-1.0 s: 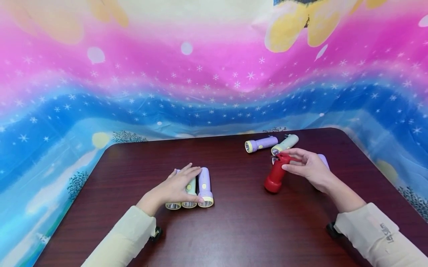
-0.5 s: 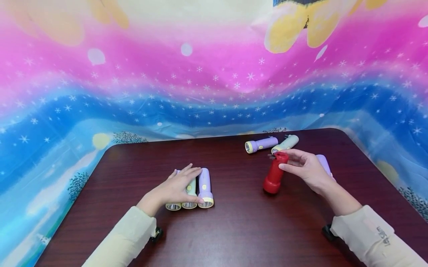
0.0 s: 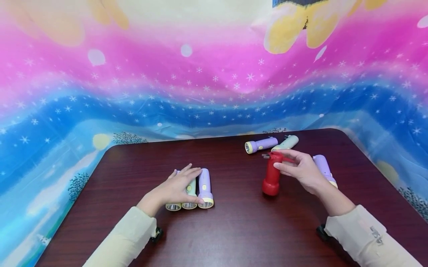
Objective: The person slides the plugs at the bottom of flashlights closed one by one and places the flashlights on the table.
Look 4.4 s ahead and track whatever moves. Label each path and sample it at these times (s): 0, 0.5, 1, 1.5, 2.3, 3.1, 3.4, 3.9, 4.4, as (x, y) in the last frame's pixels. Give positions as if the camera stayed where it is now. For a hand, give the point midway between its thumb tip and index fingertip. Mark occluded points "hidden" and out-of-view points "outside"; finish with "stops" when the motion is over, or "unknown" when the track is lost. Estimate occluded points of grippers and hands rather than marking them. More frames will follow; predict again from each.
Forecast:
all-red flashlight: (273, 174) (267, 174) (257, 175) (249, 176) (240, 176) (238, 173) stops
right hand: (277, 157) (270, 156) (261, 158) (252, 157) (243, 158) (241, 160) (241, 159) stops

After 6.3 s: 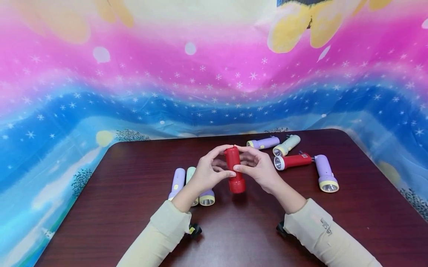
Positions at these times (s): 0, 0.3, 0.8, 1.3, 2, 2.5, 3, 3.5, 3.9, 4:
all-red flashlight: (235, 171) (235, 170) (231, 171) (229, 173) (228, 172) (229, 171) (228, 171) (227, 174) (227, 176) (227, 177)
left hand: (236, 160) (236, 160) (233, 161) (229, 161) (209, 157) (200, 163) (201, 172) (206, 179) stops
right hand: (237, 157) (236, 157) (233, 158) (230, 158) (229, 158) (229, 157) (227, 156) (225, 159) (222, 164) (222, 164)

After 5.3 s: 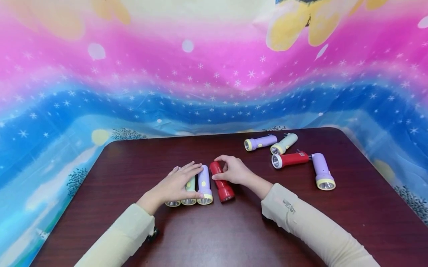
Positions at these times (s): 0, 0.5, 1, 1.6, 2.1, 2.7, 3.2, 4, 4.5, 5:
right hand: (215, 170) (215, 171) (215, 172) (216, 172) (223, 170) (246, 161) (269, 144) (272, 137) (270, 139) (266, 142)

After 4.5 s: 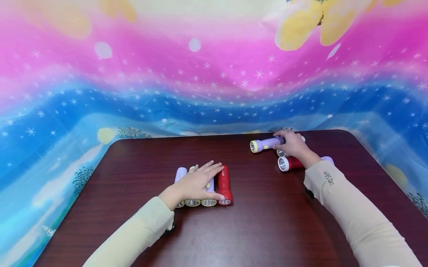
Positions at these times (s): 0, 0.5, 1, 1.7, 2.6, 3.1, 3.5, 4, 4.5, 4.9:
purple flashlight with yellow rim: (267, 144) (261, 147) (261, 148) (258, 152) (262, 148) (263, 146) (265, 147) (262, 148) (262, 151) (259, 157)
right hand: (276, 140) (272, 144) (275, 143) (273, 148) (276, 141) (278, 139) (275, 137) (271, 134) (268, 135) (264, 141)

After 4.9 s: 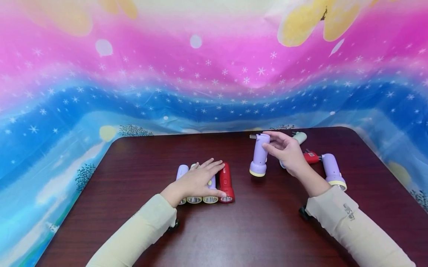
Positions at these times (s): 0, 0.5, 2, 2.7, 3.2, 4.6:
purple flashlight with yellow rim: (260, 155) (255, 162) (243, 166) (242, 167) stops
right hand: (266, 139) (260, 145) (247, 148) (247, 150) (247, 150) (245, 153)

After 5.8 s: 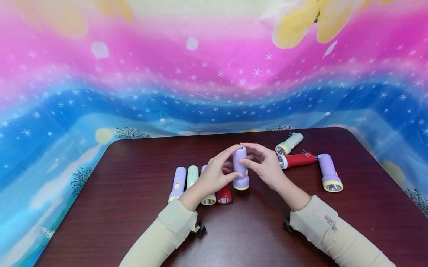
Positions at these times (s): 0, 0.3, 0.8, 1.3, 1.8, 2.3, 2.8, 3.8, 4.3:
purple flashlight with yellow rim: (241, 168) (241, 168) (243, 169) (245, 170) (245, 172) (244, 175) (242, 178) (240, 182) (240, 183)
left hand: (245, 161) (243, 161) (232, 162) (225, 166) (219, 173) (220, 177) stops
right hand: (243, 153) (243, 154) (244, 154) (245, 153) (244, 155) (242, 158) (239, 162) (235, 166) (235, 168)

